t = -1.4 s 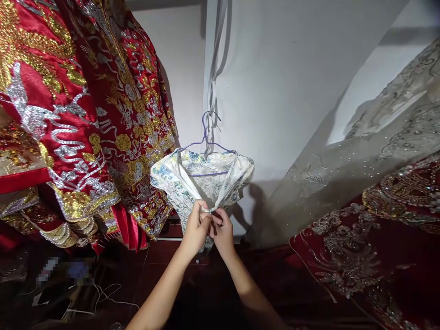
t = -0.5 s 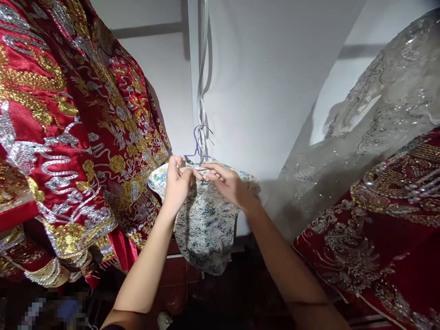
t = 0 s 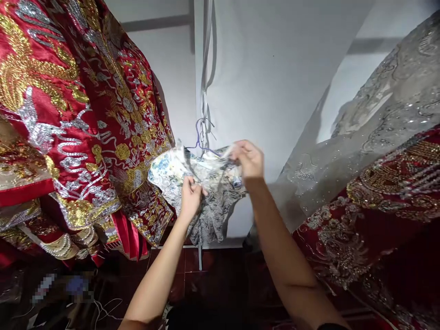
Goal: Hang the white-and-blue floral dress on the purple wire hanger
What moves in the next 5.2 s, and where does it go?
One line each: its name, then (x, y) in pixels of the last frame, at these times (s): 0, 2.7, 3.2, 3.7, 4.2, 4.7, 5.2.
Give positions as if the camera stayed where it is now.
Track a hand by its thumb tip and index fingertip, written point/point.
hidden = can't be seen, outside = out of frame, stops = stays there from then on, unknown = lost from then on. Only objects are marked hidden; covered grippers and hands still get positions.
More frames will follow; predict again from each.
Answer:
white-and-blue floral dress: (206, 192) (216, 217) (192, 205) (219, 192) (212, 185) (217, 194) (210, 198)
left hand: (202, 187)/(193, 184) (190, 218)/(186, 222) (169, 202)/(172, 205) (168, 178)/(172, 174) (171, 154)/(173, 156) (182, 150)/(184, 153) (174, 152)/(175, 154)
right hand: (236, 150)/(234, 153) (243, 186)/(245, 186) (212, 167)/(207, 160) (234, 158)/(224, 154) (232, 156)/(226, 155) (235, 159)/(228, 158) (259, 163)/(252, 166)

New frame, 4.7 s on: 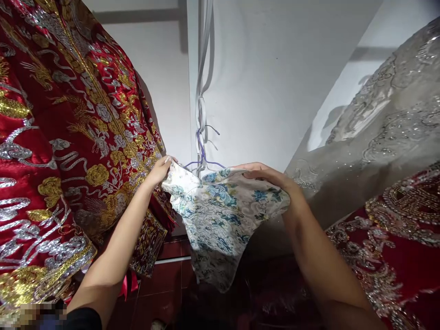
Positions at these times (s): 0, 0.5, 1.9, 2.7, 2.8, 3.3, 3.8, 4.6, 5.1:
white-and-blue floral dress: (220, 218) (212, 225) (232, 244) (192, 227) (191, 224) (197, 223) (209, 215) (205, 231) (205, 220)
purple wire hanger: (201, 165) (198, 166) (237, 160) (210, 179) stops
left hand: (175, 163)/(177, 166) (166, 169)/(167, 170) (162, 206)/(186, 205) (177, 239)/(174, 232) (183, 241)/(181, 231) (171, 239)/(152, 233) (210, 252)/(212, 247) (220, 267)/(221, 274) (221, 262)/(222, 270)
right hand: (240, 178)/(231, 175) (268, 181)/(258, 182) (299, 177)/(289, 182) (227, 223)/(221, 237) (208, 227)/(205, 244) (204, 242)/(208, 254) (206, 245)/(212, 264) (222, 259)/(221, 274) (223, 254)/(222, 268)

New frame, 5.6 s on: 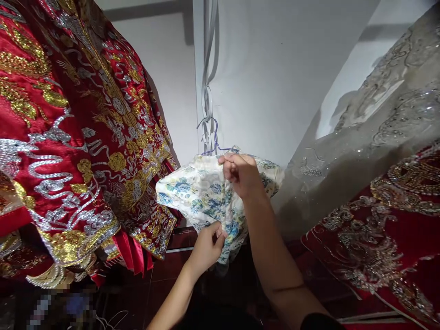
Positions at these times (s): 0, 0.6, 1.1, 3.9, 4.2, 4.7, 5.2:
white-and-blue floral dress: (213, 200) (214, 219) (217, 207) (218, 191) (218, 197) (219, 208) (248, 269)
purple wire hanger: (216, 149) (216, 149) (216, 149) (213, 151) (208, 153) (210, 150) (220, 201)
left hand: (226, 233)/(221, 242) (210, 161)/(212, 168) (171, 213)/(168, 216) (162, 165)/(168, 166) (170, 161)/(176, 155) (182, 149)/(186, 154) (221, 192)/(217, 184)
right hand: (225, 156)/(220, 162) (222, 182)/(217, 190) (225, 222)/(225, 234) unknown

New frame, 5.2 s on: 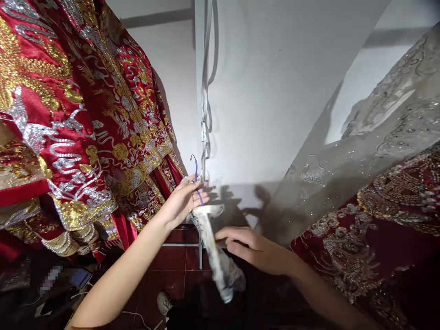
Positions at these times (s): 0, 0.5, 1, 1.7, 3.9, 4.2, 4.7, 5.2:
white-and-blue floral dress: (217, 252) (202, 232) (207, 197) (209, 188) (193, 203) (174, 201) (162, 222) (170, 235)
purple wire hanger: (199, 191) (188, 187) (192, 174) (197, 155) stops
left hand: (204, 184)/(203, 178) (183, 171)/(182, 162) (196, 194)/(199, 182) (208, 214)/(195, 212) (165, 168)/(162, 163) (161, 172)/(161, 170) (142, 176)/(143, 179) (195, 219)/(197, 222)
right hand: (227, 238)/(217, 243) (238, 177)/(236, 189) unknown

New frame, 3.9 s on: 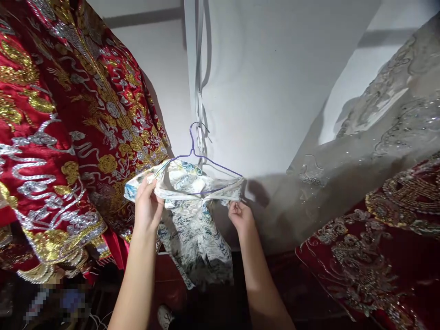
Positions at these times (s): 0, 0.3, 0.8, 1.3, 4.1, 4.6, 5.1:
white-and-blue floral dress: (192, 215) (172, 215) (158, 240) (169, 255) (209, 209) (206, 254) (193, 212)
purple wire hanger: (197, 167) (197, 167) (197, 167) (197, 167) (191, 151) (179, 200) (221, 164)
left hand: (160, 180)/(156, 174) (155, 186)/(155, 184) (134, 191)/(135, 194) (195, 235)/(198, 238) (171, 163)/(166, 172) (206, 182)/(207, 183) (165, 187)/(176, 187)
right hand: (235, 201)/(242, 199) (212, 211)/(217, 206) (188, 216)/(192, 215) (189, 219)/(192, 239) (295, 155)/(253, 158) (205, 210)/(210, 177) (237, 189)/(246, 165)

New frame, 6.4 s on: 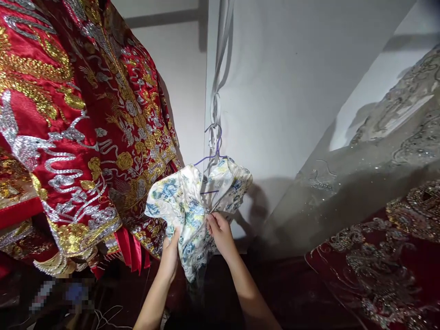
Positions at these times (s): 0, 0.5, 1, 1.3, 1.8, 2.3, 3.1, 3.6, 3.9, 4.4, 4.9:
white-and-blue floral dress: (196, 213) (219, 213) (220, 214) (210, 210) (216, 202) (241, 251) (208, 241) (205, 222) (227, 213) (233, 221) (229, 214)
purple wire hanger: (215, 167) (215, 167) (215, 167) (215, 167) (215, 167) (215, 167) (215, 167) (242, 174) (235, 166) (231, 164) (251, 150)
left hand: (181, 230)/(179, 227) (219, 231)/(220, 229) (213, 204)/(213, 188) (211, 166)/(212, 169) (181, 201)/(180, 205) (221, 217)/(221, 220) (180, 231)/(177, 237) (192, 176)/(199, 164) (189, 171)/(195, 168) (193, 171)/(194, 170) (202, 159)/(203, 153)
right hand: (208, 216)/(208, 225) (219, 226)/(220, 237) (225, 173)/(220, 180) (217, 179)/(216, 188) (219, 210)/(219, 220) (235, 243)/(234, 244) (229, 189)/(227, 192) (230, 202)/(225, 194) (273, 187)/(277, 178) unknown

